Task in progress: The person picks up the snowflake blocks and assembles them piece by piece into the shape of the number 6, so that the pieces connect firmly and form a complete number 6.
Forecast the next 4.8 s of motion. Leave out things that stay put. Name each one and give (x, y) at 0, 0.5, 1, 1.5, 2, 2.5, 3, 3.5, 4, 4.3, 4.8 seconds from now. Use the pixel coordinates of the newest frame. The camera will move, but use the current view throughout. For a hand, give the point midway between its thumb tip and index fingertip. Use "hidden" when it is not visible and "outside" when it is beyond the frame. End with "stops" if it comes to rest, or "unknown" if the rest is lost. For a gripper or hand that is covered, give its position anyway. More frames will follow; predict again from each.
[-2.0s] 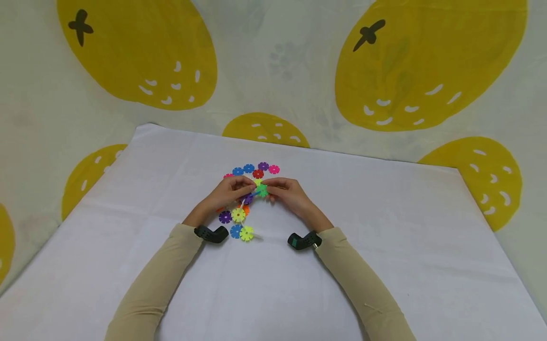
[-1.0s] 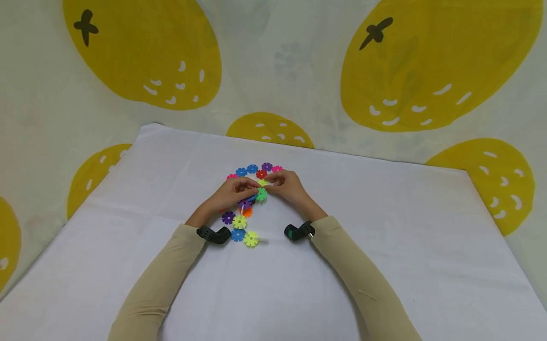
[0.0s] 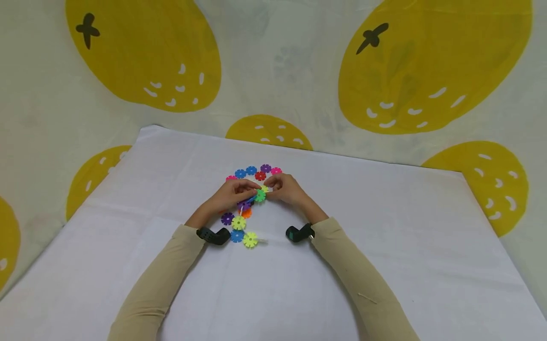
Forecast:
pink snowflake block: (276, 170) (276, 170) (276, 170) (276, 170) (276, 170) (276, 170) (276, 170) (275, 171) (276, 171) (277, 175) (279, 182)
right hand: (270, 191) (275, 194) (277, 197) (276, 197) (274, 197) (277, 191) (282, 181) (283, 174) (282, 169) (283, 174) (286, 178)

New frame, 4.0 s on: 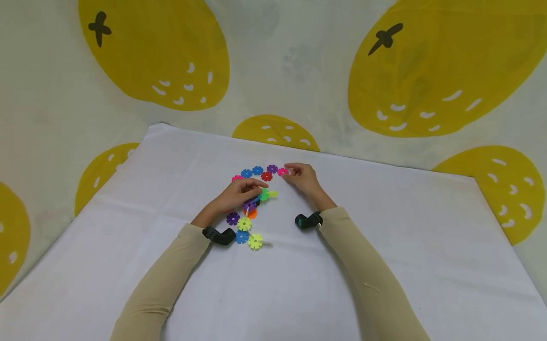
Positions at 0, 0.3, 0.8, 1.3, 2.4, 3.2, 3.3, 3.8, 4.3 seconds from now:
yellow snowflake block: (273, 194) (273, 194) (273, 194) (273, 194) (272, 195) (262, 196) stops
pink snowflake block: (283, 171) (284, 176) (286, 184) (285, 193) (280, 196) (272, 195) (270, 195) stops
right hand: (289, 170) (290, 175) (293, 180) (291, 187) (286, 191) (280, 191) (278, 191) (280, 181) (283, 170)

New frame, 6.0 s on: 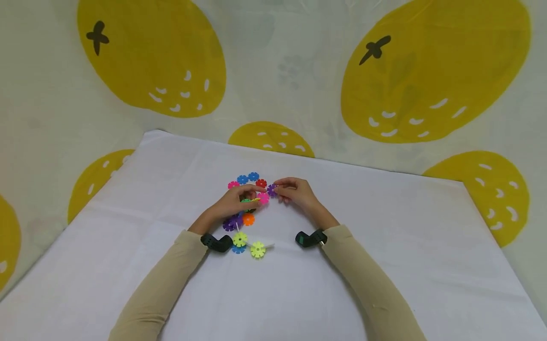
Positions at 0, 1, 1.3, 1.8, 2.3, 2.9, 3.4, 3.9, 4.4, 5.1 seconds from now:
purple snowflake block: (273, 190) (272, 198) (271, 199) stops
right hand: (279, 187) (281, 199) (281, 200) (278, 201) (278, 190) (271, 182) (268, 182) (268, 183) (271, 186) (274, 189)

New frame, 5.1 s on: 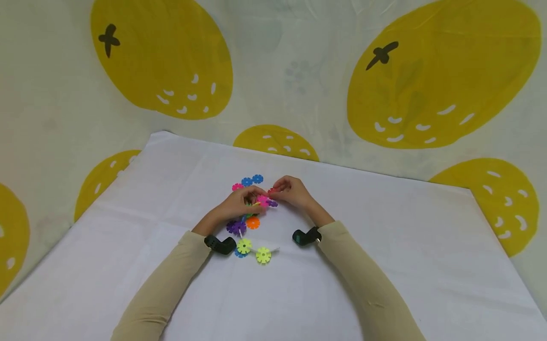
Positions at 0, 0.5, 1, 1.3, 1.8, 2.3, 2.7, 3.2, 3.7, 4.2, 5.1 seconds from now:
pink snowflake block: (263, 202) (261, 200) (259, 199) (260, 199) (260, 200) (259, 200) (257, 198) (253, 198) stops
purple snowflake block: (272, 204) (271, 202) (270, 200) (269, 200) (269, 201) (268, 201) (266, 199) (262, 198) stops
red snowflake block: (273, 190) (277, 193) (282, 197) (279, 201) (278, 202) (276, 203) (274, 199) (270, 199) stops
orange snowflake block: (253, 223) (253, 223) (253, 223) (253, 223) (253, 223) (253, 223) (253, 223) (253, 223) (253, 223) (253, 223) (264, 229)
right hand: (278, 191) (281, 190) (286, 192) (284, 196) (282, 199) (279, 199) (281, 195) (282, 198) (272, 218) (262, 223) (267, 230)

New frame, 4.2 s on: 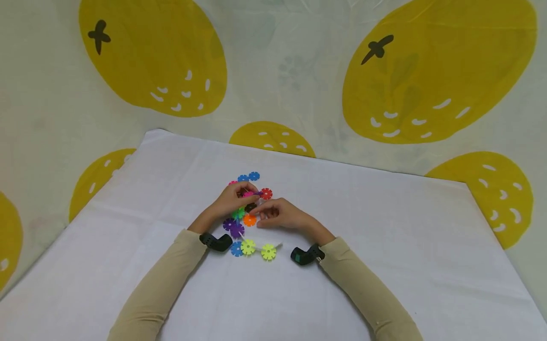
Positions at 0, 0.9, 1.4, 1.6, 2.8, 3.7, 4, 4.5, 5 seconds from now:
orange snowflake block: (250, 220) (261, 227) (267, 214) (268, 209) (271, 199) (269, 196) (269, 195) (267, 194) (265, 191)
right hand: (259, 221) (264, 227) (272, 210) (273, 207) (279, 200) (276, 198) (278, 198) (265, 208) (260, 207)

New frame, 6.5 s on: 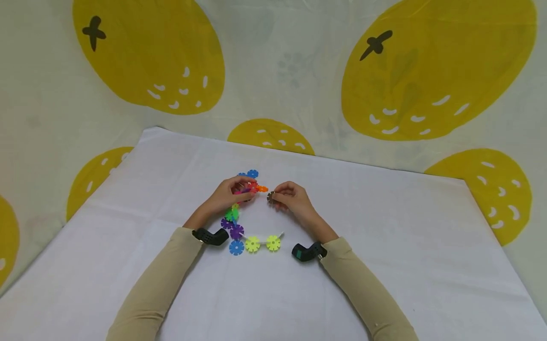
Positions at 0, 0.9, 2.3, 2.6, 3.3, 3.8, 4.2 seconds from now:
yellow snowflake block: (235, 207) (234, 209) (236, 211) (232, 215) (228, 218) stops
red snowflake block: (253, 187) (253, 190) (254, 190) (251, 192) (245, 196) stops
orange snowflake block: (262, 189) (263, 191) (263, 192) (259, 195) (252, 198) stops
brown snowflake block: (272, 197) (271, 193) (269, 194) (266, 197) (262, 203) stops
left hand: (260, 189) (260, 192) (262, 193) (263, 196) (257, 201) stops
right hand: (278, 194) (279, 191) (277, 191) (274, 193) (267, 192) (262, 193) (267, 196)

